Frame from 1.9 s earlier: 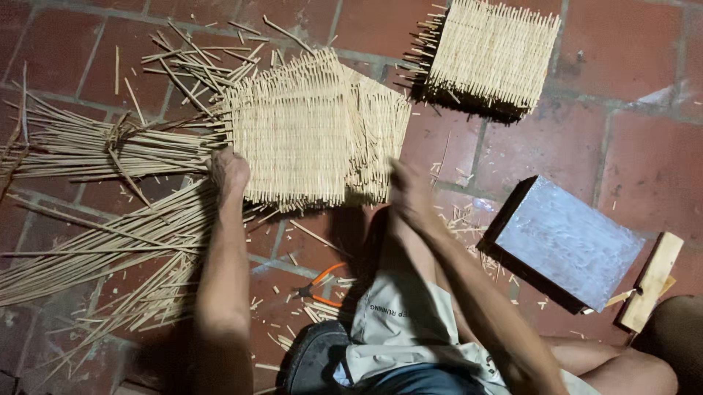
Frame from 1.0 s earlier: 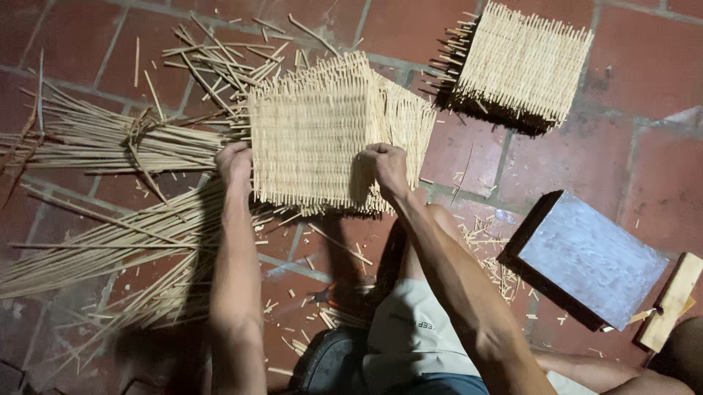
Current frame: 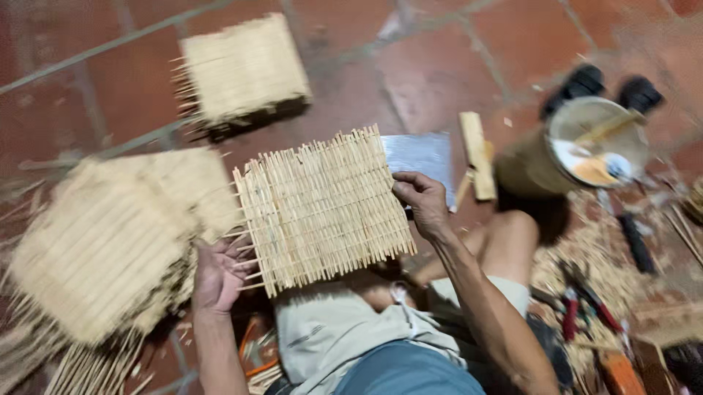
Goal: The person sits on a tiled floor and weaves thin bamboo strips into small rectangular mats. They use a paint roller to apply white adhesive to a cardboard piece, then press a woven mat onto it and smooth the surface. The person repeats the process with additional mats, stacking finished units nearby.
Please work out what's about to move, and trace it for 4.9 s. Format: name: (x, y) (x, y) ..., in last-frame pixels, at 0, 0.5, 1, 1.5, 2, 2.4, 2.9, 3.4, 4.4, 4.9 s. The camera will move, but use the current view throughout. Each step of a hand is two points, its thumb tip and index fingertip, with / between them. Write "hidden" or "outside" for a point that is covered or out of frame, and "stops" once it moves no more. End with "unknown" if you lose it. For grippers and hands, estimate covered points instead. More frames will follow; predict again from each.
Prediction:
woven bamboo mat: (325, 211) (379, 204) (377, 201) (383, 182) stops
left hand: (210, 246)/(235, 239) (320, 221)/(319, 211) (322, 213)/(323, 204) (324, 193)/(322, 190) (322, 195)/(319, 192) (323, 194)/(320, 190) (321, 194)/(317, 192) (317, 196)/(313, 193) stops
right hand: (396, 186)/(392, 178) (445, 202)/(442, 194) (440, 199)/(442, 191) (448, 189)/(447, 181) (443, 196)/(442, 184) (445, 197)/(442, 183) (452, 199)/(442, 181) (454, 207)/(440, 174) (450, 208)/(436, 183) (452, 212)/(438, 186)

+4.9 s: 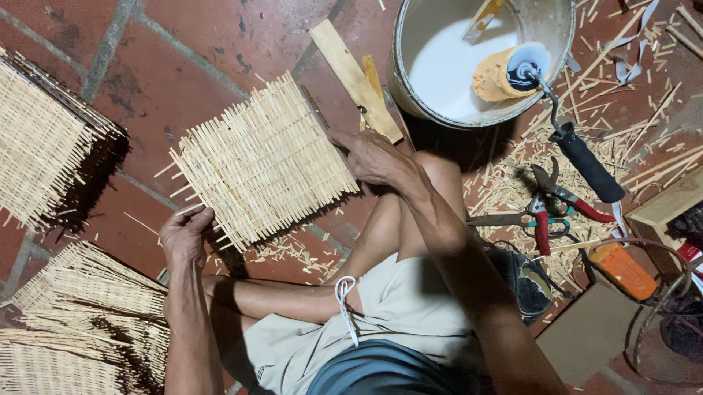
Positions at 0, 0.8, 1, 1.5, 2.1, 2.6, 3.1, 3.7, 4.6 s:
woven bamboo mat: (266, 161) (264, 159) (263, 159) (270, 153) (273, 126) (282, 122) (284, 130) (280, 141) (275, 143)
left hand: (208, 211)/(204, 206) (218, 204)/(213, 199) (217, 206)/(213, 201) (225, 195)/(220, 192) (225, 172)/(222, 166) (237, 169)/(233, 165) (239, 174)/(235, 170) (237, 181)/(232, 180) (263, 160)/(263, 139)
right hand: (356, 156)/(325, 133) (337, 143)/(332, 130) (340, 144)/(333, 129) (337, 135)/(337, 118) (349, 104)/(347, 86) (356, 96)/(357, 74) (353, 102)/(353, 81) (353, 106)/(350, 92) (323, 135)/(331, 114)

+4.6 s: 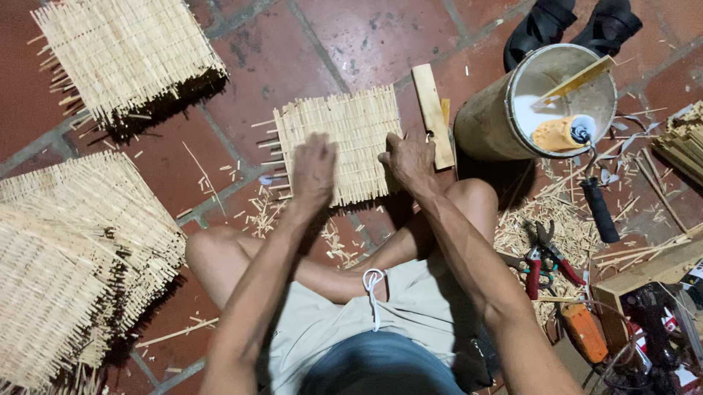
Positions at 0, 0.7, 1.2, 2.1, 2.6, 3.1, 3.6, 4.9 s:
left hand: (328, 157)/(335, 141) (370, 178)/(362, 147) (365, 179)/(358, 147) (356, 214)/(357, 179) (357, 214)/(357, 178) (358, 214)/(357, 179) (284, 177)/(275, 167) (290, 182)/(287, 181)
right hand: (380, 157)/(391, 144) (377, 161)/(382, 143) (386, 162)/(394, 151) (386, 163)/(397, 152) (385, 162)/(395, 148) (386, 161)/(396, 148) (400, 154)/(408, 143) (402, 158)/(409, 148)

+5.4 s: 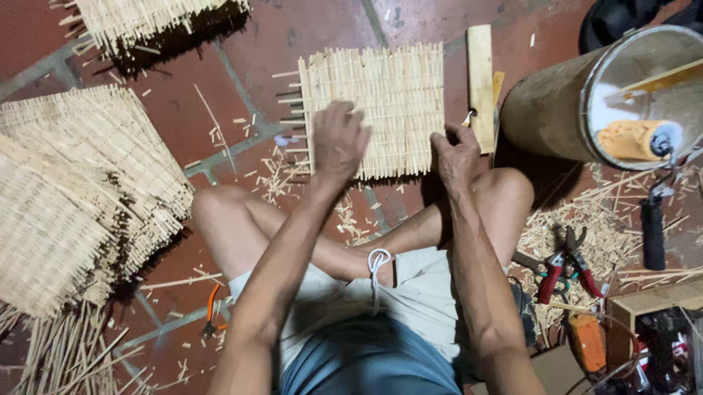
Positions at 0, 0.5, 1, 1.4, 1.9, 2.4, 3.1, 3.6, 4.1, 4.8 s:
woven bamboo mat: (373, 113) (367, 121) (363, 123) (364, 120) (368, 124) (366, 131) (369, 130) (369, 130) (370, 125) (374, 125)
thin bamboo stick: (467, 122) (467, 122) (467, 122) (457, 130) (457, 85) (434, 12) (426, 18) (409, 20) (408, 5) (397, 15)
left hand: (369, 125)/(359, 113) (403, 139)/(389, 99) (393, 146)/(377, 105) (393, 142)/(376, 101) (408, 142)/(406, 115) (424, 156)/(420, 119) (425, 154)/(420, 117) (427, 155)/(423, 116) stops
right hand: (436, 136)/(445, 125) (433, 140)/(440, 130) (473, 202)/(476, 197) (444, 146)/(453, 140) (463, 72)/(458, 82) (433, 10)/(432, 21) (422, 14)/(425, 24) (408, 15)/(410, 22) (406, 2)/(404, 10) (396, 13)/(399, 25)

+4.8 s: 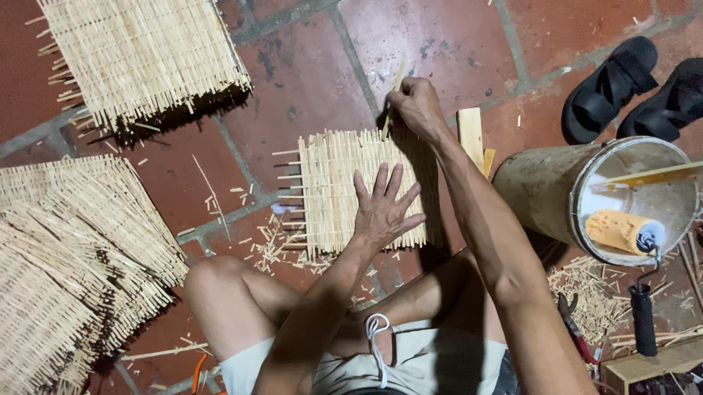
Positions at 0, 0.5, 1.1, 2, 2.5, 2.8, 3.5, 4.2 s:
thin bamboo stick: (393, 99) (389, 103) (381, 104) (363, 99) (361, 99) (354, 100) (344, 93) (339, 101)
left hand: (424, 219)/(417, 186) (424, 219)/(419, 185) (412, 219)/(405, 198) (398, 217)/(391, 220) (397, 215)/(389, 220) (401, 213)/(396, 206) (417, 214)/(416, 181) (404, 216)/(400, 194)
right hand: (391, 94)/(395, 104) (387, 96)/(389, 105) (381, 96)/(383, 104) (361, 96)/(364, 100) (361, 89)/(361, 94) (352, 93)/(351, 96) (346, 77)/(347, 84) (335, 96)/(337, 104)

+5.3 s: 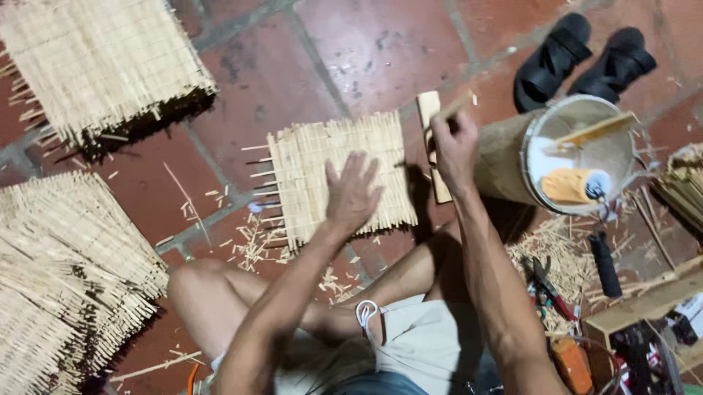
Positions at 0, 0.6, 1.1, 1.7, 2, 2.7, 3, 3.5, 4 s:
thin bamboo stick: (451, 110) (364, 163) (414, 158) (405, 148) (407, 149) (410, 229) (388, 250) (385, 250) (363, 254)
left hand: (381, 189)/(373, 160) (339, 210)/(331, 171) (328, 212)/(317, 173) (293, 187)/(263, 171) (292, 186)/(266, 183) (329, 188)/(311, 154) (371, 203)/(376, 173) stops
right hand: (435, 116)/(434, 125) (361, 169)/(360, 156) (399, 158)/(403, 151) (393, 145)/(404, 133) (395, 145)/(405, 133) (402, 248)/(404, 227) (390, 270)/(394, 246) (383, 268)/(386, 251) (367, 274)/(368, 257)

